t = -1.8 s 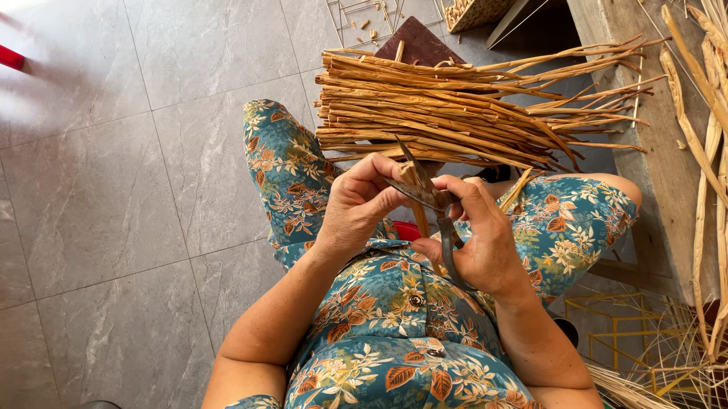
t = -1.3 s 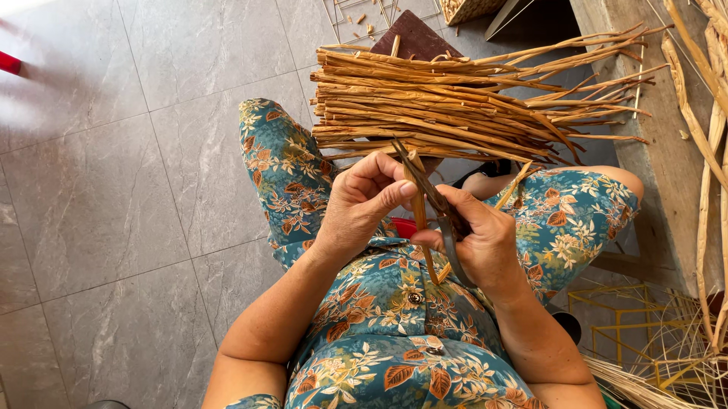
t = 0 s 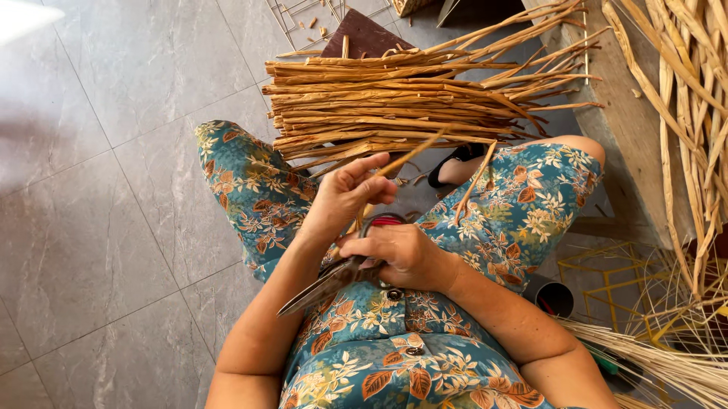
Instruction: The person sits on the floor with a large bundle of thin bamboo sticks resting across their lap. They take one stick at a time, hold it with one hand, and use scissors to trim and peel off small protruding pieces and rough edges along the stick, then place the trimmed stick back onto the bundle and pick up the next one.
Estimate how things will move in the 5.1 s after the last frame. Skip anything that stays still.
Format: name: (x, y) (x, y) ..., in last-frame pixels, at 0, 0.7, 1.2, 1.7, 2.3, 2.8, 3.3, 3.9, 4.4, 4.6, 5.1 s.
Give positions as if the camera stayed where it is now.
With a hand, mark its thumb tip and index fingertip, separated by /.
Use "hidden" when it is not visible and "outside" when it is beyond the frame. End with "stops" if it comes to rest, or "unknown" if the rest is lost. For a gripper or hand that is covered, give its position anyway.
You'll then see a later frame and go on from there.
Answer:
dark metal scissors: (347, 268) (462, 156) (506, 138) (599, 169) (676, 195) (557, 154) (444, 157) (407, 189) (399, 190) stops
thin tan dried stick: (369, 199) (366, 168) (433, 177) hidden hidden hidden hidden hidden hidden hidden hidden
thin tan dried stick: hidden hidden hidden hidden hidden hidden (368, 140) (427, 168) (433, 165) (435, 166) (441, 177)
left hand: (380, 176)/(386, 154) (353, 177)/(367, 167) (405, 206)/(402, 207) (308, 140)/(305, 127) (294, 109)/(291, 101) (307, 107)/(298, 101) (305, 154)/(276, 116) (351, 179)/(349, 168) (359, 182)/(355, 170) stops
right hand: (363, 269)/(350, 251) (448, 187)/(443, 166) (475, 151)/(487, 128) unknown

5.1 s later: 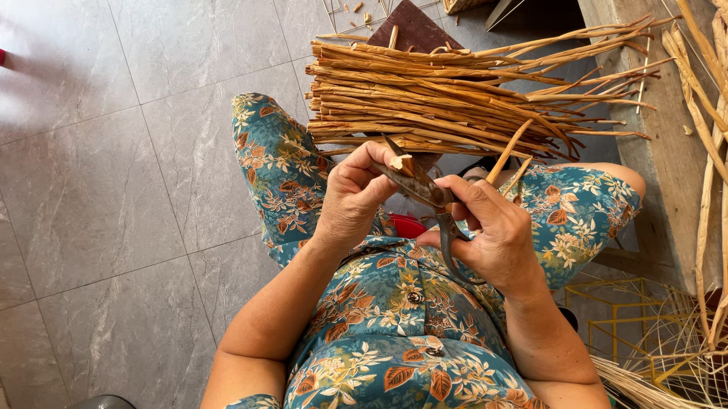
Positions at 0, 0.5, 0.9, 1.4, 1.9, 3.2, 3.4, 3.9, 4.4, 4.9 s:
dark metal scissors: (438, 198) (439, 190) (396, 232) (462, 232) (499, 182) (670, 222) (690, 226) (675, 191) (447, 188) (438, 212)
thin tan dried stick: (483, 187) (463, 194) (334, 257) (356, 211) (354, 220) hidden hidden hidden hidden hidden
thin tan dried stick: hidden hidden hidden hidden hidden hidden hidden (414, 105) (433, 175) (431, 215)
left hand: (399, 175)/(398, 167) (383, 192)/(379, 186) (323, 145)/(350, 146) (394, 164)/(409, 158) (394, 188)/(410, 188) (351, 130)/(352, 116) (363, 94)/(366, 85) (380, 94)/(379, 90) (425, 177)/(434, 162) (381, 148)/(389, 132)
right hand: (416, 240)/(442, 179) (419, 210)/(441, 172) (398, 227)/(409, 204) (435, 234)/(444, 202) (489, 207)/(480, 186) unknown

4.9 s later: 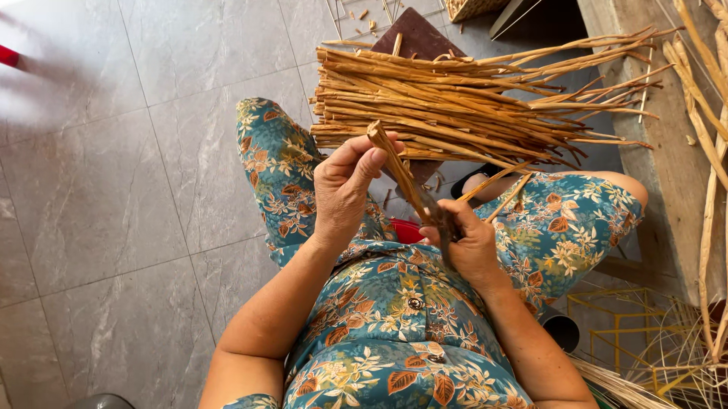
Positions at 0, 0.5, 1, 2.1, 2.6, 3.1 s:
dark metal scissors: (438, 218) (444, 198) (444, 206) (416, 203) (378, 247) (484, 200)
thin tan dried stick: (430, 220) (433, 226) (429, 251) (315, 224) (337, 215) (343, 209)
left hand: (381, 153)/(389, 138) (402, 181)/(407, 172) (406, 185)/(406, 183) (161, 131)/(142, 117) (404, 193)/(417, 188) (395, 192)/(403, 187)
right hand: (423, 231)/(433, 205) (414, 243)/(444, 177) (420, 242)/(447, 190) (406, 219)/(412, 199) (393, 255)/(386, 231) (462, 221)/(470, 191)

